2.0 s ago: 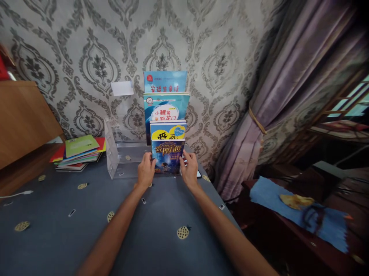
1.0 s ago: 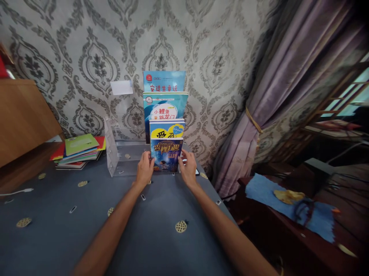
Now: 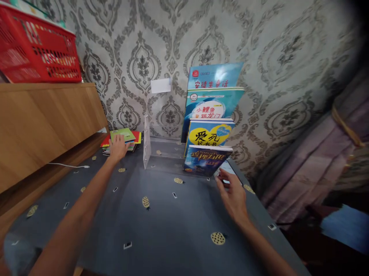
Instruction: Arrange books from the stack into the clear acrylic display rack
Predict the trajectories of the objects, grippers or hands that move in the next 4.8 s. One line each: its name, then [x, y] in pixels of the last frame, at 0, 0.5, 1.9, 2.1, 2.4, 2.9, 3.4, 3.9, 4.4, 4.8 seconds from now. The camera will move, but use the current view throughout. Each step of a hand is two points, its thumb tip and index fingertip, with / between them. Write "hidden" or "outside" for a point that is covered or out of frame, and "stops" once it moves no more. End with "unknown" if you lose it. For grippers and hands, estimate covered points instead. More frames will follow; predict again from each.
green book with a girl on the cover: [123, 136] [122, 137] [130, 184] [130, 188] [131, 190] [165, 230] [189, 232] [189, 231] [193, 231] [193, 262]
left hand: [128, 142]/[124, 136] [123, 147]/[122, 139] [124, 208]/[133, 203] [130, 191]/[131, 189] [122, 178]/[123, 172] [157, 203]/[162, 192] [181, 201]/[186, 192] [177, 216]/[182, 200] outside/[180, 229] outside/[180, 265]
right hand: [217, 177]/[217, 169] [210, 186]/[209, 179] [208, 189]/[204, 185] [208, 189]/[203, 185] [205, 191]/[199, 189] [178, 220]/[171, 211] [192, 199]/[186, 187] [195, 204]/[188, 190] outside/[202, 240] outside

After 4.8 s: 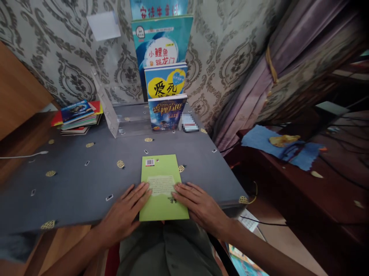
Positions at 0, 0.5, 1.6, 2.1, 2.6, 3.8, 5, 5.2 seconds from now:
green book with a girl on the cover: [162, 186] [164, 192] [162, 168] stops
left hand: [142, 212]/[153, 191] [139, 203]/[152, 191] [146, 158]/[149, 150] [147, 158]/[150, 148] [166, 152]/[170, 147] [150, 174]/[159, 165] [144, 172]/[156, 166] [140, 171]/[156, 165]
right hand: [185, 206]/[170, 194] [186, 206]/[174, 196] [143, 161]/[139, 150] [164, 152]/[159, 144] [173, 143]/[166, 139] [171, 159]/[164, 150] [180, 185]/[172, 172] [174, 179]/[168, 165]

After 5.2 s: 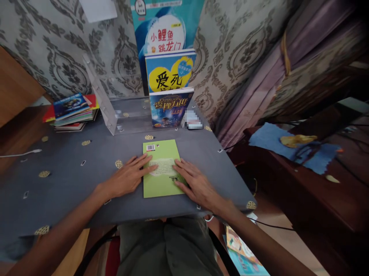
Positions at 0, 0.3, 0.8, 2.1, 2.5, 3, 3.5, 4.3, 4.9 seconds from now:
green book with a girl on the cover: [163, 168] [165, 182] [168, 203] [162, 158] stops
left hand: [140, 173]/[157, 167] [141, 191]/[158, 181] [142, 214]/[157, 201] [147, 151]/[145, 144] [147, 154]/[146, 144] [145, 148]/[149, 146] [144, 151]/[148, 147] [163, 145]/[167, 139] [174, 181]/[184, 177]
right hand: [176, 182]/[170, 166] [181, 215]/[174, 182] [194, 210]/[177, 204] [174, 159]/[176, 162] [173, 158]/[174, 156] [177, 158]/[178, 153] [144, 151]/[141, 141] [176, 137]/[169, 131] [171, 142]/[170, 133]

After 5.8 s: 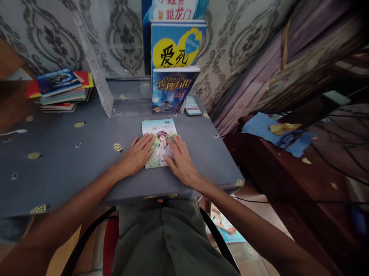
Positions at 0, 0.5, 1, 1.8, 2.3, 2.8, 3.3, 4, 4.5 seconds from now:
green book with a girl on the cover: [161, 143] [155, 145] [156, 145] [150, 141] [153, 139] [154, 139] [154, 140] [149, 137] [150, 136]
left hand: [152, 150]/[155, 139] [146, 142]/[150, 135] [154, 141]/[155, 134] [173, 145]/[169, 139] [174, 141]/[171, 138] [174, 143]/[170, 137] [153, 170]/[160, 148] [155, 161]/[156, 150] [150, 158]/[156, 153]
right hand: [163, 156]/[163, 140] [163, 164]/[161, 156] [160, 136]/[154, 128] [180, 127]/[173, 126] [183, 123]/[176, 125] [183, 128]/[181, 135] [183, 130]/[181, 137] [172, 128]/[166, 124] [166, 141]/[158, 140]

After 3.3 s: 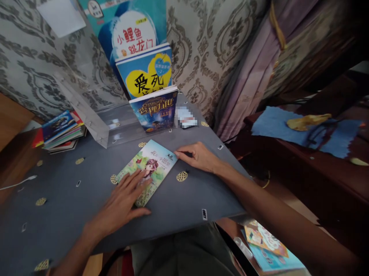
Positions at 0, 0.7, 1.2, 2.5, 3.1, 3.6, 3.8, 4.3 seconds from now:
left hand: [151, 205]/[154, 178] [151, 193]/[152, 180] [145, 191]/[151, 183] [135, 157]/[135, 150] [135, 155]/[137, 149] [134, 153]/[135, 149] [135, 155]/[136, 149] [132, 153]/[134, 148]
right hand: [175, 153]/[176, 160] [166, 150]/[159, 147] [160, 168]/[152, 168] [159, 153]/[156, 146] [156, 154]/[155, 144] [155, 155]/[155, 144] [153, 155]/[154, 143] [158, 146]/[162, 134]

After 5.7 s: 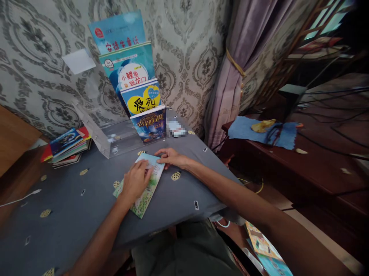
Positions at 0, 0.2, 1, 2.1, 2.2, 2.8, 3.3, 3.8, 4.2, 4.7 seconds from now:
green book with a girl on the cover: [141, 183] [142, 180] [144, 170] [155, 142] [154, 141] [150, 123] [144, 114] [148, 121] [152, 125] [153, 125]
left hand: [151, 168]/[150, 163] [134, 164]/[133, 158] [126, 155]/[125, 157] [143, 149]/[145, 145] [143, 146]/[145, 144] [140, 128]/[140, 127] [131, 121]/[131, 115] [135, 127]/[136, 124] [138, 129]/[137, 125] [140, 130]/[140, 126]
right hand: [153, 162]/[154, 156] [154, 156]/[155, 151] [152, 168]/[149, 166] [161, 136]/[160, 134] [161, 134]/[160, 132] [158, 118]/[157, 118] [155, 111]/[153, 109] [160, 117]/[160, 117] [162, 121]/[165, 119] [163, 119]/[163, 119]

